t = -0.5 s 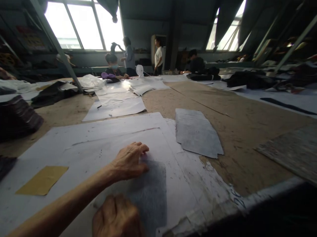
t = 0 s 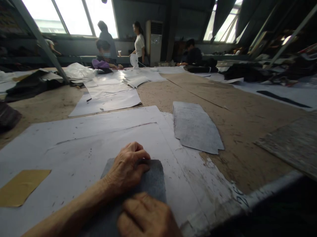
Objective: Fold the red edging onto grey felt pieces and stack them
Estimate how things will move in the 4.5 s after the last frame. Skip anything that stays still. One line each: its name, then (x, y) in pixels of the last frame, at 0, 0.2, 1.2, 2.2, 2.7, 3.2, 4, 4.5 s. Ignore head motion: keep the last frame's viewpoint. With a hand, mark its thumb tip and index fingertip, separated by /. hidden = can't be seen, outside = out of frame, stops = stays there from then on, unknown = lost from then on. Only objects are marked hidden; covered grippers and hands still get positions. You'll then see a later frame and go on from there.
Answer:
grey felt piece with red backing: (134, 194) (135, 194) (137, 189) (136, 194) (132, 167) (129, 188) (126, 199) (124, 193)
left hand: (144, 165)/(149, 161) (146, 163)/(156, 156) (152, 166)/(163, 163) (140, 164)/(153, 162) (148, 164)/(149, 160) (136, 163)/(146, 161) (120, 161)/(131, 162) (110, 160)/(121, 160)
right hand: (142, 209)/(130, 209) (172, 180)/(160, 170) (174, 174)/(165, 165) (172, 177)/(160, 168) unknown

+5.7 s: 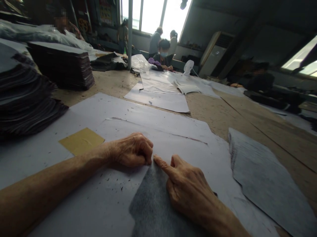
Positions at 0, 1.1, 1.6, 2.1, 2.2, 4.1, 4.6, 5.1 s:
grey felt piece with red backing: (163, 207) (175, 181) (173, 172) (156, 156) (162, 148) (167, 142) stops
stack of grey felt pieces: (267, 181) (267, 181) (267, 181) (267, 181) (267, 181) (266, 179) (277, 219) (284, 210)
right hand: (175, 176)/(155, 157) (176, 178)/(176, 179) (177, 165)/(176, 161) (237, 162)/(242, 164) (245, 174)/(253, 179) (274, 206)/(262, 198) outside outside

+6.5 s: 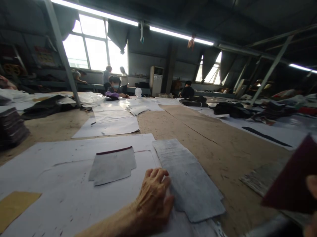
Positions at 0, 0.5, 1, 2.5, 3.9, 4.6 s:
grey felt piece with red backing: hidden hidden (108, 235) (112, 222) (106, 225) (94, 233)
left hand: (173, 198)/(176, 186) (125, 185)/(126, 174) (128, 199)/(133, 190) (133, 191)/(141, 189) (117, 193)/(126, 192) (107, 187)/(117, 189)

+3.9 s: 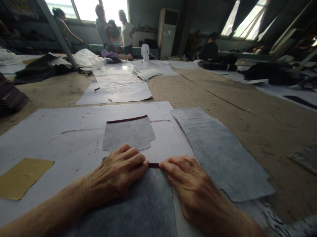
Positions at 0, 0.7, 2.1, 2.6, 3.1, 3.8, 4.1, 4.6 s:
grey felt piece with red backing: (134, 203) (121, 209) (117, 205) (113, 195) (111, 198) (114, 199) (110, 195) (112, 179)
left hand: (140, 168)/(151, 167) (127, 162)/(140, 164) (102, 168)/(112, 171) (88, 155)/(102, 158) (81, 190)/(96, 188) (80, 188)/(99, 185) (92, 174)/(102, 156) (105, 172)/(108, 170)
right hand: (180, 178)/(160, 169) (156, 173)/(145, 166) (136, 172)/(118, 162) (123, 168)/(110, 161) (125, 169)/(104, 160) (125, 160)/(116, 157) (129, 165)/(127, 168) (127, 159)/(118, 167)

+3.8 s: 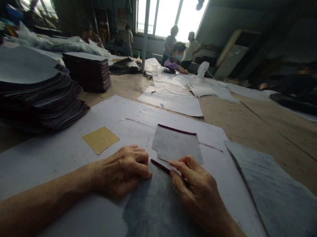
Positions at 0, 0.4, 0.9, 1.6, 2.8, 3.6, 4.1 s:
grey felt piece with red backing: (161, 205) (166, 206) (178, 201) hidden (161, 219) (198, 152) (195, 150)
left hand: (137, 175)/(150, 182) (152, 170)/(163, 159) (159, 174)/(159, 172) (156, 173)/(165, 168) (137, 144)/(132, 152) (162, 122)/(157, 124) (163, 122)/(157, 124)
right hand: (175, 172)/(167, 165) (175, 179)/(175, 181) (179, 173)/(169, 176) (186, 194)/(171, 180) (183, 173)/(193, 189) (201, 152)/(201, 163) (203, 152)/(200, 160)

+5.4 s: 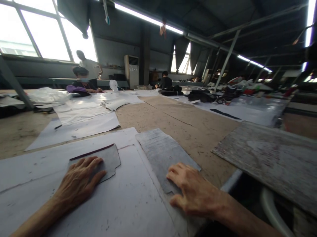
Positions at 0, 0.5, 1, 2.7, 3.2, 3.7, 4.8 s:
grey felt piece with red backing: (97, 165) (99, 175) stops
grey felt piece with red backing: (174, 166) (174, 166) (173, 158) hidden outside outside outside
left hand: (104, 170)/(103, 161) (104, 170)/(104, 162) (167, 189)/(175, 179) unknown
right hand: (170, 196)/(169, 184) (181, 196)/(176, 199) (185, 179)/(181, 184) unknown

